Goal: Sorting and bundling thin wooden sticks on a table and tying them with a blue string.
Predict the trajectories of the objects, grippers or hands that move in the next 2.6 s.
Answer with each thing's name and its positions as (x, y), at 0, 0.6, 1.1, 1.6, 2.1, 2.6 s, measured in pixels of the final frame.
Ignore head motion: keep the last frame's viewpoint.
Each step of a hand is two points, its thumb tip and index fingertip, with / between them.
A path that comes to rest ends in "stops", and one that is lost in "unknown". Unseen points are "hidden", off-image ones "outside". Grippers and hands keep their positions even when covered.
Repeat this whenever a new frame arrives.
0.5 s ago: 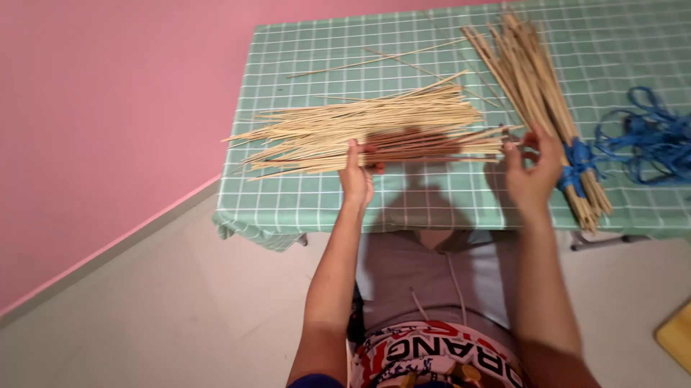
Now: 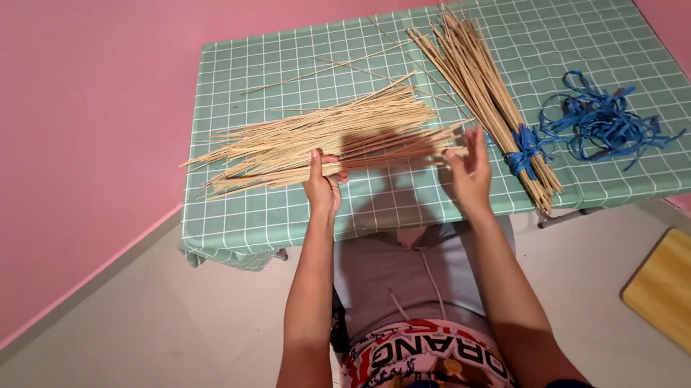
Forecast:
small bunch of thin wooden sticks: (335, 166) (330, 170) (322, 176) (330, 173) stops
single thin wooden stick: (373, 149) (373, 149) (373, 149) (373, 144) (361, 139) (342, 163)
left hand: (307, 150)/(329, 159) (311, 149)/(333, 162) (323, 153)/(342, 158) (320, 154)/(342, 164) (316, 155)/(337, 147) (324, 153)/(342, 154)
right hand: (450, 148)/(479, 122) (454, 131)/(449, 144) (442, 131)/(443, 152) (450, 130)/(445, 124) (472, 116)/(463, 105) (446, 145)/(436, 134)

